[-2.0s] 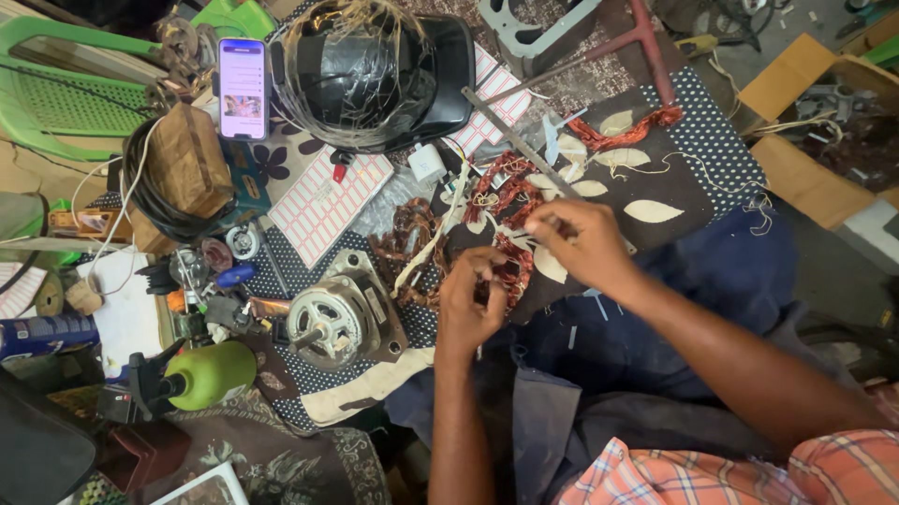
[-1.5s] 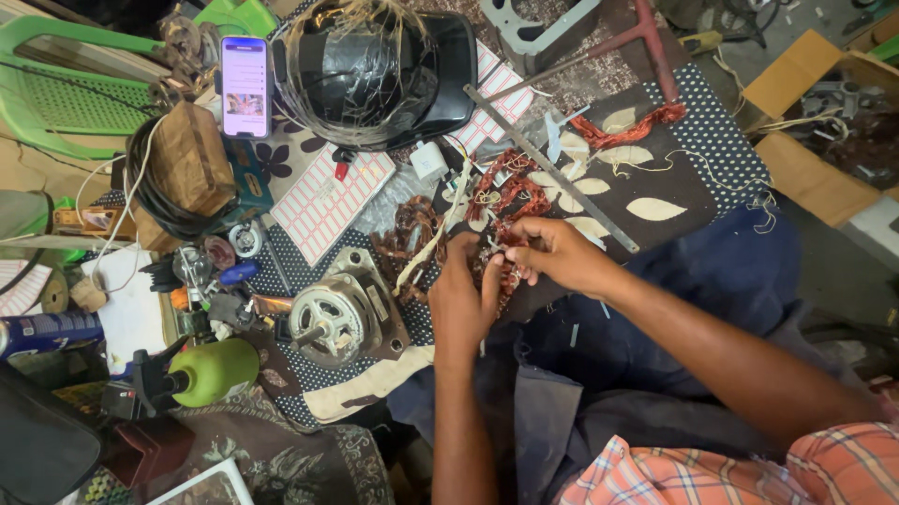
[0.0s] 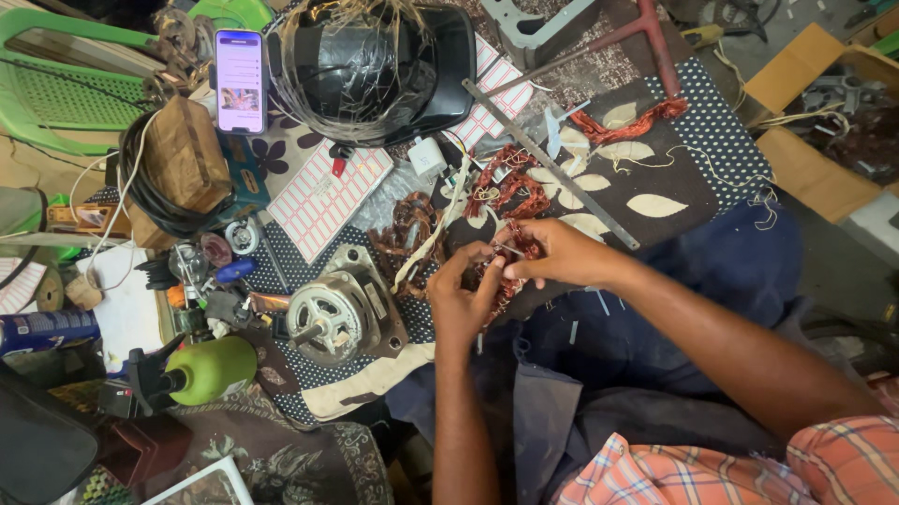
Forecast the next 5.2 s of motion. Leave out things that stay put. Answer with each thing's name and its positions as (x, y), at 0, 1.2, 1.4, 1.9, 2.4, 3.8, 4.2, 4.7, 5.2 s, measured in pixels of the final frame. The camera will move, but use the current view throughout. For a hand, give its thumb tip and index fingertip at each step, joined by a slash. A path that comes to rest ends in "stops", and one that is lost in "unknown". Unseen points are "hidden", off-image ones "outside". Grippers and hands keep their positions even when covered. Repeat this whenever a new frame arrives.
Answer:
left hand: (498, 260)/(486, 250) (487, 261)/(485, 244) (497, 259)/(490, 239) (494, 254)/(488, 240) (487, 260)/(484, 256) (499, 263)/(504, 247) (505, 269)/(506, 253) (500, 267)/(507, 253) (519, 277)/(503, 250)
right hand: (507, 272)/(492, 248) (504, 258)/(496, 242) (499, 259)/(490, 245) (500, 257)/(493, 245) (503, 254)/(496, 244) (527, 271)/(523, 251) (522, 272)/(518, 258) (530, 265)/(527, 254) (584, 208)/(585, 190)

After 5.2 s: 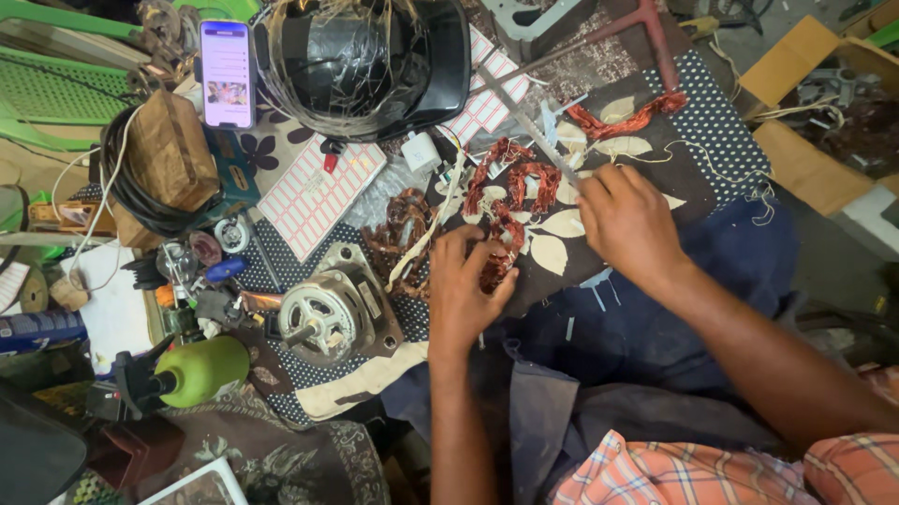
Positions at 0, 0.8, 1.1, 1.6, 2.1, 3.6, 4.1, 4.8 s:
hacksaw blade: (552, 151) (587, 222) (631, 265) (645, 266) (653, 259) (619, 195) stops
left hand: (515, 274)/(499, 247) (512, 270)/(476, 229) (511, 270)/(475, 228) (511, 270)/(475, 229) (511, 269)/(473, 227) (510, 253)/(504, 239) (507, 259)/(500, 245) (501, 264)/(499, 252)
right hand: (580, 204)/(581, 186) (610, 237)/(588, 236) (617, 267)/(603, 253) (614, 268)/(613, 264) (613, 267)/(614, 262) (594, 194)/(597, 183) stops

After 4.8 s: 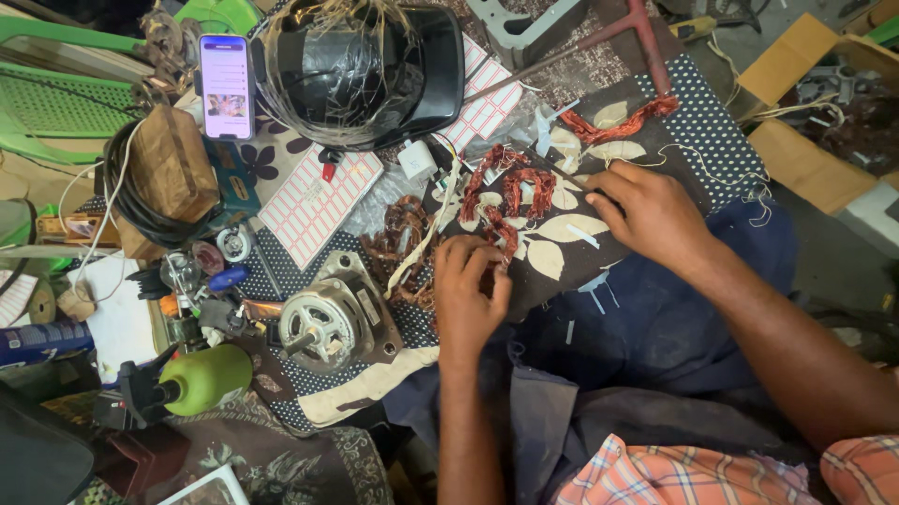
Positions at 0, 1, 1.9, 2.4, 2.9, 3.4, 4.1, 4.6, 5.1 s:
tangled red copper wire winding: (501, 219) (499, 219) (493, 221) (492, 220) (490, 219) (492, 219) (504, 210) (515, 209) (514, 206)
hacksaw blade: (612, 203) (612, 206) (643, 248) (642, 250) (639, 259) (647, 255) (613, 266) (624, 266) (591, 260)
left hand: (498, 270)/(497, 258) (484, 252)/(479, 247) (502, 272)/(463, 253) (501, 269)/(465, 255) (500, 268)/(464, 256) (500, 272)/(466, 260) (511, 278)/(472, 236) (506, 276)/(484, 239) (504, 267)/(478, 246)
right hand: (590, 202)/(591, 188) (588, 202)/(597, 193) (589, 253)/(588, 248) (579, 255)/(583, 251) (576, 260)/(580, 256) (576, 259)/(580, 256) (563, 265)/(561, 248) (567, 261)/(565, 246) (552, 265)/(550, 251)

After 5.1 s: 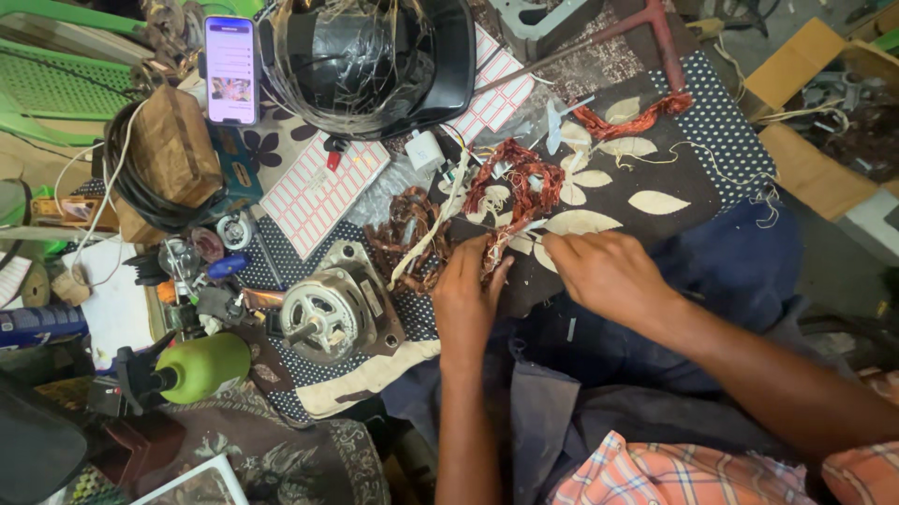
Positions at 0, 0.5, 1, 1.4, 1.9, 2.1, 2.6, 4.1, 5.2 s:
hacksaw blade: (597, 257) (576, 259) (571, 254) (566, 251) (575, 250) stops
right hand: (558, 261)/(556, 246) (556, 258)/(551, 248) (552, 256)/(550, 248) (538, 255)/(536, 242) (551, 253)/(542, 239) stops

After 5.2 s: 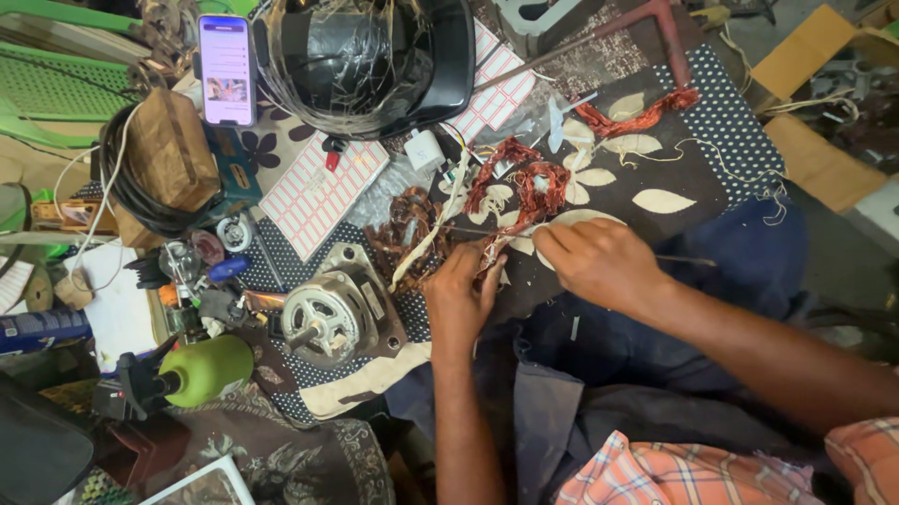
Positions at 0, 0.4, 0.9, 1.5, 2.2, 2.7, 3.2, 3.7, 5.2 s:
hacksaw blade: (582, 245) (580, 247) (626, 251) (578, 246) (590, 247) (582, 244) (653, 246) (584, 246) (599, 236)
right hand: (558, 255)/(547, 239) (560, 255)/(546, 239) (596, 265)/(582, 245) (559, 259)/(543, 240) (572, 260)/(561, 245) (561, 254)/(550, 239) (620, 252)/(616, 240) (552, 253)/(552, 244) (580, 249)/(568, 229)

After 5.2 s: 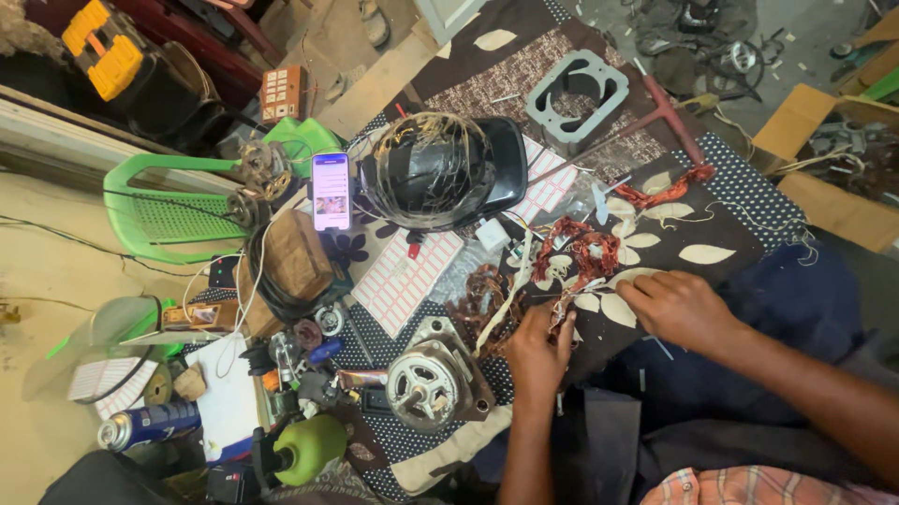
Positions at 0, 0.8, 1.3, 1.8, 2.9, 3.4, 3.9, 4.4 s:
hacksaw blade: (653, 292) (662, 283) (664, 283) (665, 288) (665, 289) (665, 275) (666, 275) (669, 288)
right hand: (637, 305)/(623, 289) (638, 294)/(626, 282) (637, 293)/(631, 283) (633, 296)/(629, 285) (629, 294)/(628, 283) (632, 285)/(636, 276) (631, 283)/(637, 275) (636, 300)/(637, 290)

